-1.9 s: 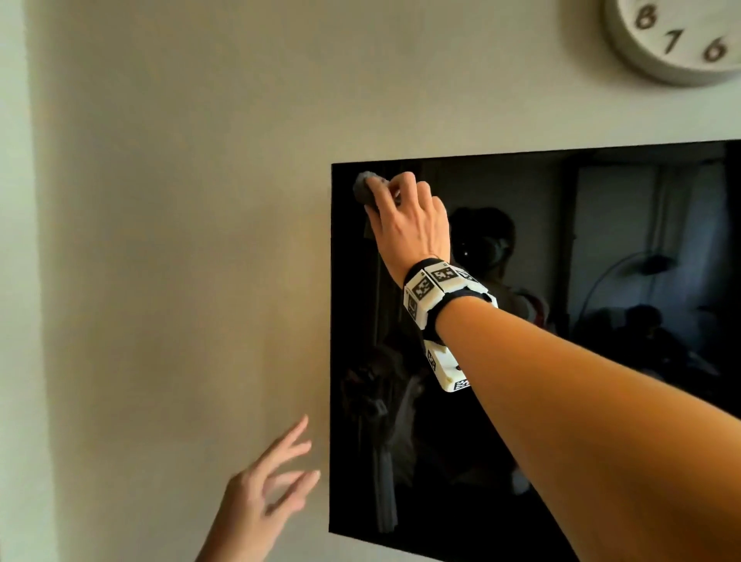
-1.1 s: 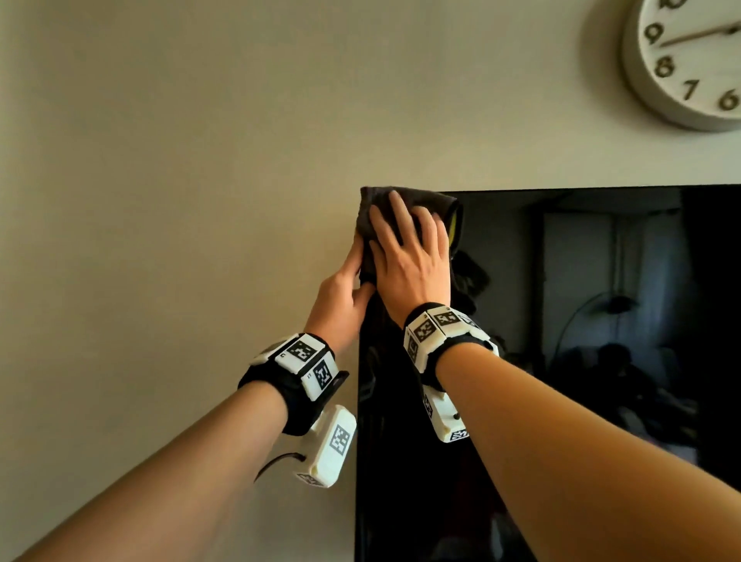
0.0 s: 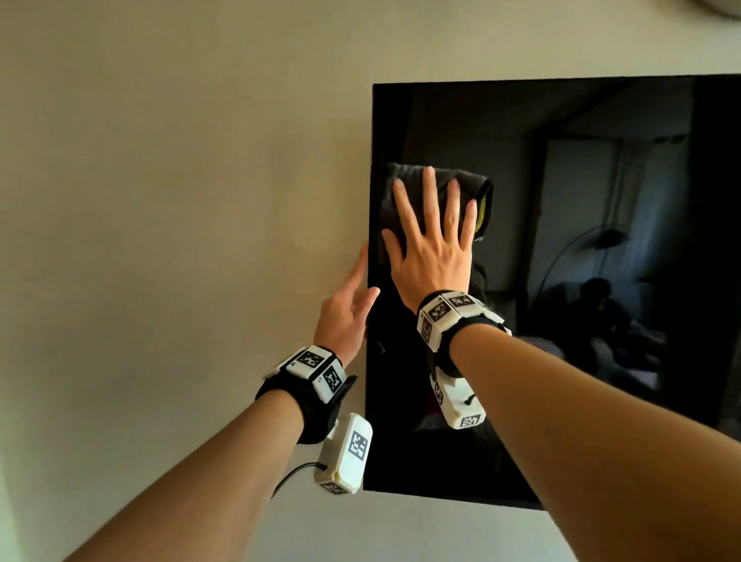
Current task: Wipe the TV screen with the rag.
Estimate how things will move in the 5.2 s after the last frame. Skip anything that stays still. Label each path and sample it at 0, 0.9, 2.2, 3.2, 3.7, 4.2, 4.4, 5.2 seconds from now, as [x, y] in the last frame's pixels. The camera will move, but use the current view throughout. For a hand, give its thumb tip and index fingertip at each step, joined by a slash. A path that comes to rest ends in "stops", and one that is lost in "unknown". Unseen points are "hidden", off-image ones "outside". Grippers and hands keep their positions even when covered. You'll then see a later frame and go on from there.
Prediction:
gray folded rag with black trim: [434, 211] [422, 267] [430, 434] [487, 432] [539, 436] [610, 439] [638, 441] outside
left hand: [374, 285]/[368, 241] [365, 349]/[361, 314] [364, 429]/[352, 392] [437, 483]/[392, 488] [474, 491]/[428, 495] [516, 495]/[473, 499] [556, 500]/[514, 496] [713, 511]/[659, 503]
right hand: [389, 231]/[405, 183] [375, 288]/[391, 244] [409, 470]/[395, 427] [484, 485]/[457, 444] [533, 482]/[511, 440] [612, 490]/[585, 449] [633, 494]/[607, 452] outside

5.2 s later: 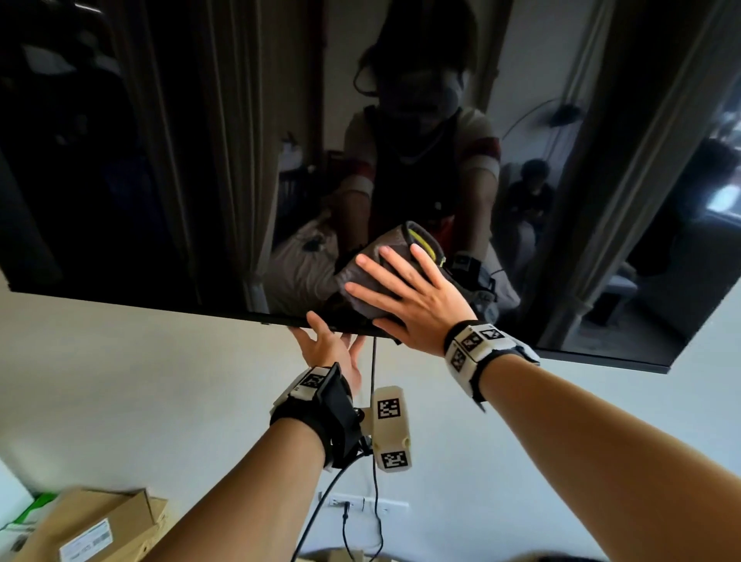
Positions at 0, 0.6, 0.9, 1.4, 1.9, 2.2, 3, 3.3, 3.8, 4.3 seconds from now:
gray folded rag with black trim: [394, 272] [479, 280] [483, 286] [540, 289] [609, 302] [653, 307] [642, 315] [648, 312] [658, 293] [655, 278]
left hand: [314, 313]/[295, 312] [382, 321]/[379, 318] [401, 324]/[402, 317] [461, 327]/[471, 325] [514, 332]/[506, 331] [522, 338]/[526, 348] [626, 336]/[640, 299] [625, 331]/[647, 298] [662, 316]/[667, 266] [662, 306]/[689, 254]
right hand: [379, 316]/[353, 276] [467, 325]/[449, 283] [463, 326]/[445, 285] [517, 331]/[509, 289] [583, 340]/[579, 300] [616, 340]/[626, 296] outside outside outside outside

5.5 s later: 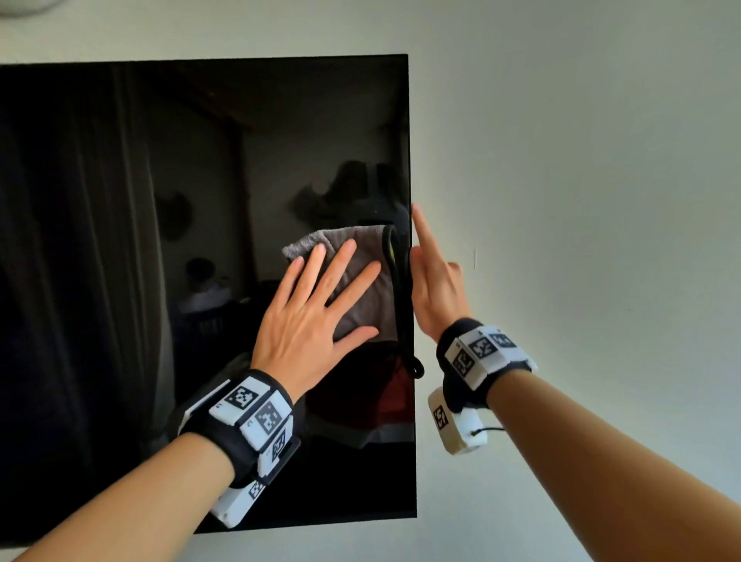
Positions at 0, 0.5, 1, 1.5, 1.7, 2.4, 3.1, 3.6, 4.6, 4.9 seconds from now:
gray folded rag with black trim: [347, 282] [344, 222] [341, 145] [353, 136] [350, 137] [237, 143] [191, 143] [152, 156] [1, 143] outside
left hand: [373, 321]/[367, 259] [372, 268]/[364, 202] [371, 197]/[365, 125] [378, 182]/[367, 104] [375, 184]/[371, 109] [277, 186]/[272, 113] [226, 185]/[219, 110] [186, 195]/[185, 125] [33, 188]/[30, 115] outside
right hand: [418, 246]/[421, 198] [415, 186]/[420, 136] [414, 188]/[415, 137] [399, 46]/[371, 47] [398, 51]/[377, 69] [393, 49]/[371, 65] [252, 55]/[283, 73] [236, 55]/[247, 64] [83, 67]/[105, 64] [10, 65]/[30, 54]

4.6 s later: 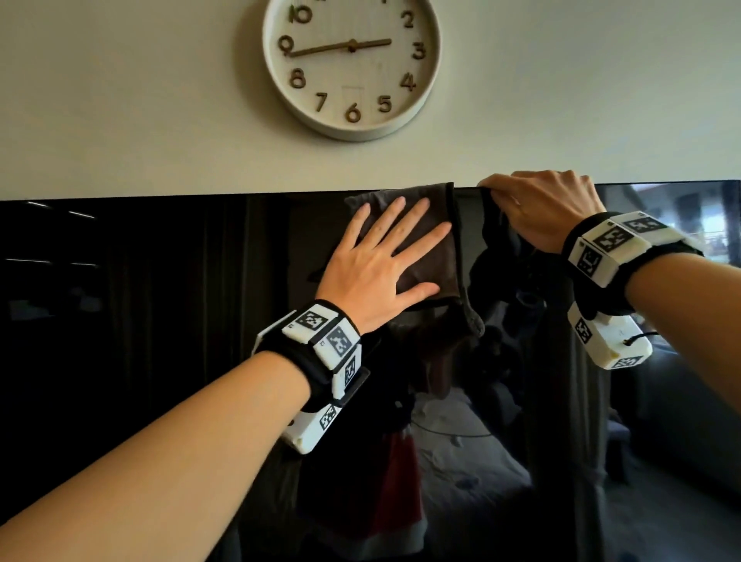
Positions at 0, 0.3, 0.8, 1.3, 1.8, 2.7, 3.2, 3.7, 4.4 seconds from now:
gray folded rag with black trim: [405, 247] [338, 254] [255, 255] [200, 257] [151, 257] [71, 273] [71, 286] [93, 289] [106, 293]
left hand: [432, 285]/[439, 226] [364, 290]/[373, 230] [284, 293]/[292, 231] [224, 299]/[236, 236] [183, 296]/[189, 233] [100, 317]/[106, 254] [107, 323]/[107, 260] [128, 336]/[119, 254] [25, 373]/[13, 271]
right hand: [493, 189]/[481, 183] [448, 189]/[434, 177] [366, 185]/[373, 190] [335, 184]/[354, 193] [223, 190]/[252, 198] [223, 196]/[248, 206] [223, 192]/[248, 207] [83, 288]/[89, 234] [65, 321]/[83, 262]

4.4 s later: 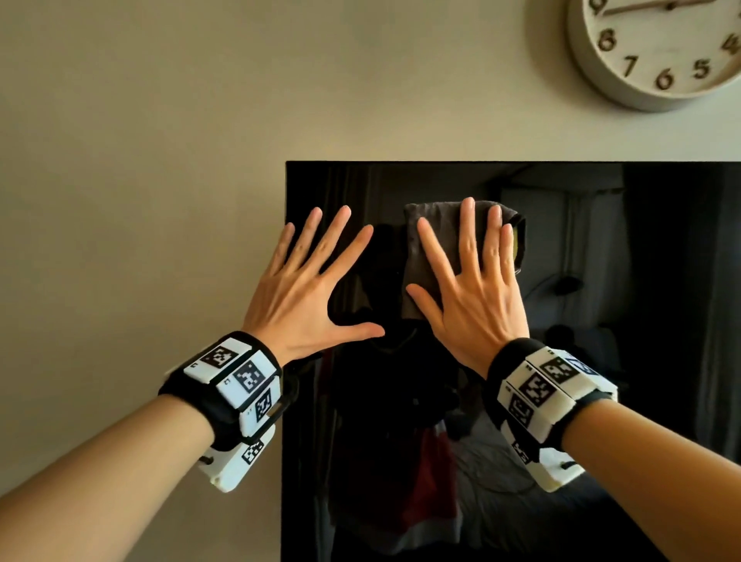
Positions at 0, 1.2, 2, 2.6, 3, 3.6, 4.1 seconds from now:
gray folded rag with black trim: [461, 257] [573, 295] [644, 324] outside outside outside outside
left hand: [382, 332]/[365, 230] [512, 401]/[481, 269] [517, 403]/[476, 272] [652, 454]/[626, 314] [669, 449]/[626, 313] outside outside
right hand: [413, 283]/[433, 224] [516, 320]/[533, 258] [589, 355]/[604, 290] [705, 334]/outside outside outside outside

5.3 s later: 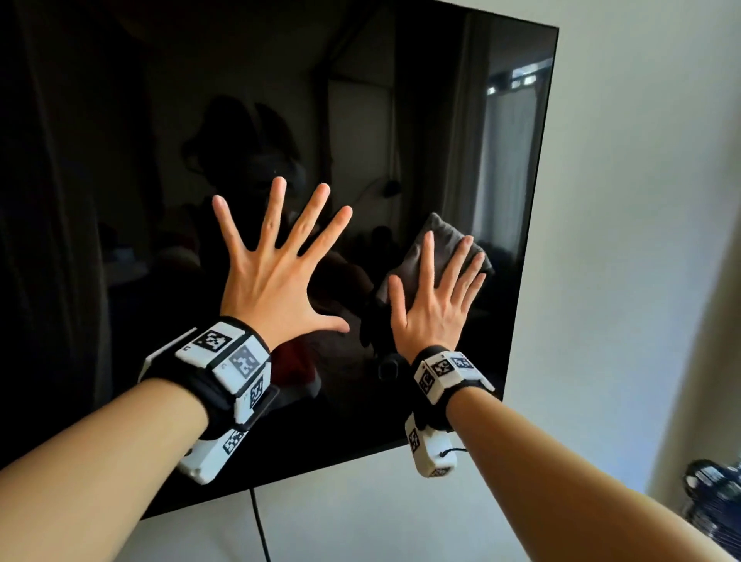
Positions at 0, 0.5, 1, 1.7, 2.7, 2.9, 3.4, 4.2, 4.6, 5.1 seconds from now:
gray folded rag with black trim: [435, 272] [443, 288] [423, 318] [353, 353] [202, 358] [209, 339] [66, 367] outside outside outside
left hand: [352, 325]/[342, 206] [349, 324]/[341, 205] [273, 412]/[283, 305] [250, 409]/[259, 305] [77, 432]/[77, 308] [61, 436]/[66, 311] outside outside outside outside
right hand: [397, 273]/[434, 235] [403, 295]/[444, 263] [389, 315]/[433, 295] [307, 359]/[353, 326] [146, 374]/[187, 324] [158, 347]/[210, 307] [1, 383]/[50, 327] outside outside outside

